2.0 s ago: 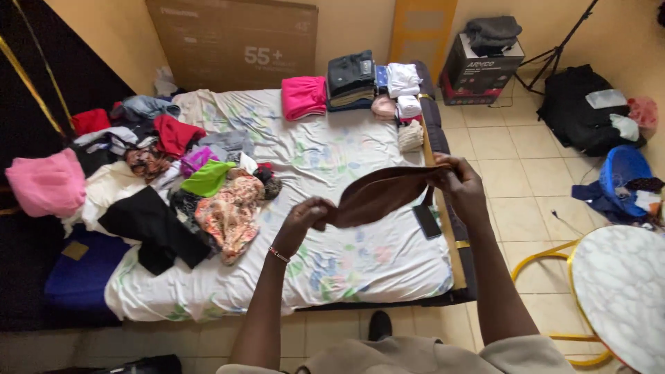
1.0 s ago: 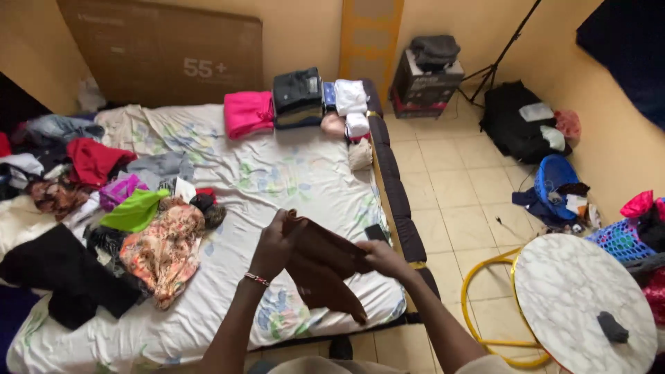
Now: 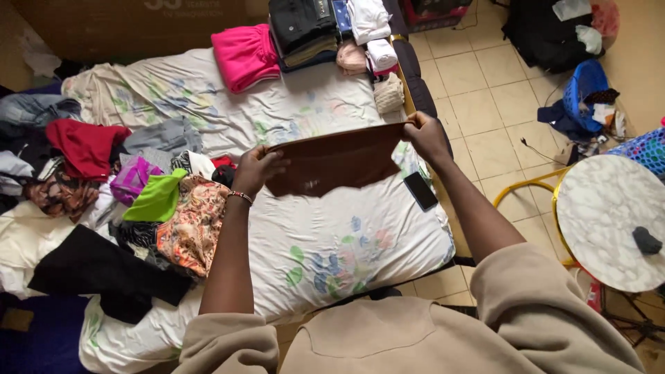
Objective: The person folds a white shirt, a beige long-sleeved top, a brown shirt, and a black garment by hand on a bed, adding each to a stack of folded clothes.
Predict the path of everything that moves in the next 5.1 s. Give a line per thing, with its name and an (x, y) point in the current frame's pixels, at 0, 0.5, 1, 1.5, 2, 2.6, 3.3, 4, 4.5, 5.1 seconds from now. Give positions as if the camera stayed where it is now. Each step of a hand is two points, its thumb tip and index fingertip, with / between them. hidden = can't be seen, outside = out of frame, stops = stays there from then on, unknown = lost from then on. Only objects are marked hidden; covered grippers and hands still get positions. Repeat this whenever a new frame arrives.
brown short-sleeved shirt: (335, 162) (360, 154) (363, 194) (377, 176) (362, 159) (357, 173) (346, 180) (343, 184) (346, 187) (350, 185)
left hand: (278, 152)/(279, 151) (319, 212)/(317, 206) (358, 245)/(355, 247) (387, 141)/(386, 129) (386, 139)/(386, 141) (381, 161)/(376, 163) (300, 212)/(302, 212) (295, 184)/(294, 187) (294, 183)/(291, 187) (314, 168)/(309, 172)
right hand: (406, 125)/(404, 126) (418, 183)/(420, 181) (420, 200)/(422, 200) (406, 156)/(407, 157) (404, 152)/(409, 145) (396, 164)/(395, 157) (334, 189)/(334, 188) (310, 193)/(310, 190) (311, 239)/(330, 243) (337, 235)/(342, 235)

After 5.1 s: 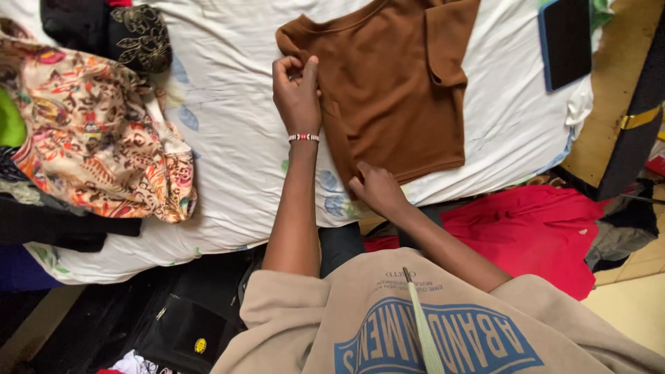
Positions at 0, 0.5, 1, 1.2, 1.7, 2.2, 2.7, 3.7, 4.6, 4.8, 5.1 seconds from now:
brown short-sleeved shirt: (384, 91) (389, 92) (385, 92) (385, 92) (385, 87) (390, 76) (376, 82) (385, 78) (377, 85) (382, 94) (397, 110)
left hand: (314, 56)/(302, 63) (334, 34)/(322, 45) (318, 34)/(316, 42) (318, 36)/(316, 41) (481, 55)/(477, 46) (460, 22)/(448, 19) (408, 28)/(409, 29) (423, 103)/(402, 107) (380, 169)/(364, 159) (370, 197)/(367, 177) (371, 187)/(371, 174)
right hand: (354, 178)/(361, 172) (366, 180)/(369, 195) (353, 171)/(360, 180) (354, 175)/(363, 184) (463, 129)/(470, 123) (439, 147)/(452, 119) (437, 172)/(438, 142) (440, 159)/(446, 153) (435, 179)/(434, 150) (443, 172)/(434, 151) (451, 171)/(444, 161)

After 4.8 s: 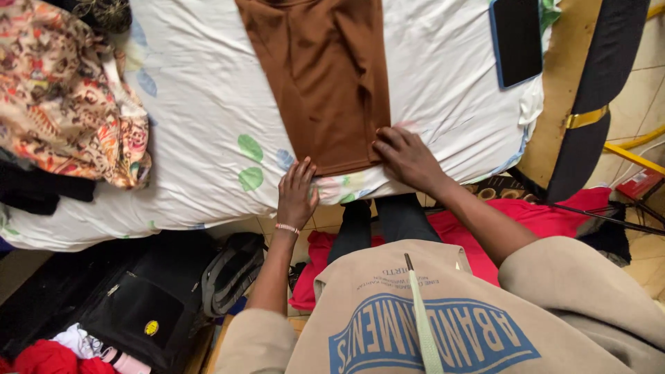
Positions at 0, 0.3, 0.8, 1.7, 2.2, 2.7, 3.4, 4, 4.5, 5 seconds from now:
brown short-sleeved shirt: (327, 83) (339, 98) (345, 163) (336, 125) (337, 131) (351, 169) (344, 169) (374, 191) (498, 325) outside
left hand: (316, 188)/(312, 166) (316, 177)/(315, 163) (320, 241)/(322, 231) (284, 108)/(270, 97) (314, 176)/(308, 137) (315, 196)/(315, 177) (318, 172)/(298, 156) (352, 203)/(347, 181) outside outside
right hand: (385, 165)/(376, 142) (391, 163)/(384, 152) (399, 224)/(391, 214) (388, 98)/(398, 78) (377, 170)/(362, 136) (391, 182)/(389, 157) (374, 168)/(382, 146) (399, 205)/(410, 199) (498, 296)/(473, 268) outside

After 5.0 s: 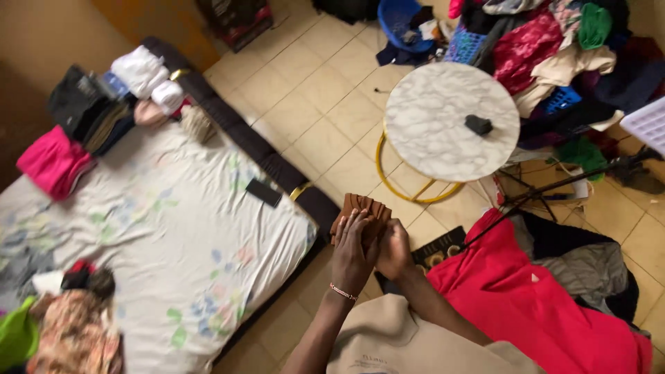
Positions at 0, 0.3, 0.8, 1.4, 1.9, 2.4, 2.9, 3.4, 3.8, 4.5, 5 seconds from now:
brown short-sleeved shirt: (362, 215) (418, 157) (389, 87) (299, 59) (211, 63) (213, 64) (172, 78) (185, 80) (162, 73) (143, 76) (143, 76)
left hand: (374, 239)/(368, 217) (447, 187)/(453, 168) (379, 70)/(374, 68) (258, 28)/(257, 17) (145, 33)/(172, 33) (146, 28)/(161, 34) (127, 54)/(134, 58) (164, 72)/(166, 75) (144, 75)/(153, 83) (61, 5)/(72, 16) (156, 45)/(157, 50)
right hand: (387, 217)/(363, 210) (437, 148)/(428, 152) (389, 54)/(388, 48) (252, 8)/outside (142, 9)/(145, 0) (139, 22)/(153, 25) (107, 29)/(109, 27) (117, 45)/(114, 44) (110, 39)/(115, 39) outside outside

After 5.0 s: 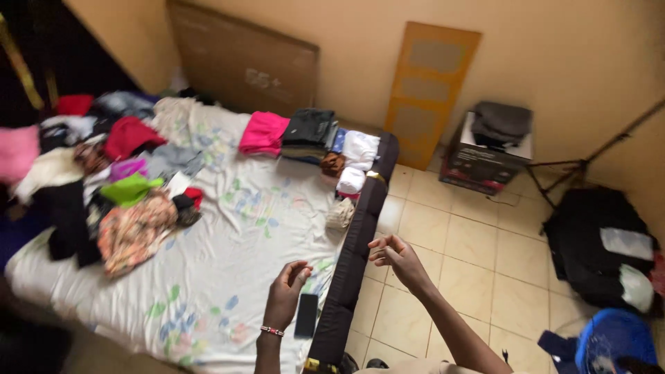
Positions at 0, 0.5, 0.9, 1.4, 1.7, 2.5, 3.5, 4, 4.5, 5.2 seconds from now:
black and white garment: (71, 127) (71, 127) (71, 127) (71, 127) (71, 127) (71, 127) (71, 127) (83, 151) (20, 213) (54, 278)
left hand: (306, 271)/(307, 264) outside outside outside outside outside outside outside outside outside
right hand: (382, 245)/(379, 248) (367, 335)/(371, 335) outside/(246, 373) outside outside outside outside (27, 165)/(37, 156) outside outside

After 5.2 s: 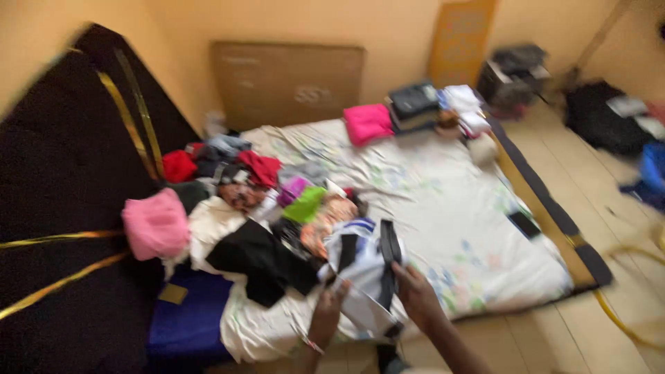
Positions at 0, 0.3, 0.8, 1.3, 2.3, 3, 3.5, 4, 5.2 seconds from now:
black and white garment: (364, 275) (442, 296) (558, 322) (542, 253) (588, 166) (615, 165) (599, 167) (591, 166) (579, 169)
left hand: (343, 298)/(348, 286) (412, 303)/(415, 311) (535, 305)/(535, 299) (544, 228)/(539, 230) (556, 118)/(560, 123) (584, 116)/(589, 109) (579, 122)/(577, 115) (559, 136)/(556, 135) (568, 164)/(551, 170)
right hand: (397, 282)/(389, 271) (473, 279)/(463, 279) (546, 319)/(534, 309) (565, 243)/(557, 236) (601, 139)/(598, 138) (617, 128)/(596, 140) (602, 121)/(588, 127) (600, 115)/(587, 123) (599, 126)/(587, 129)

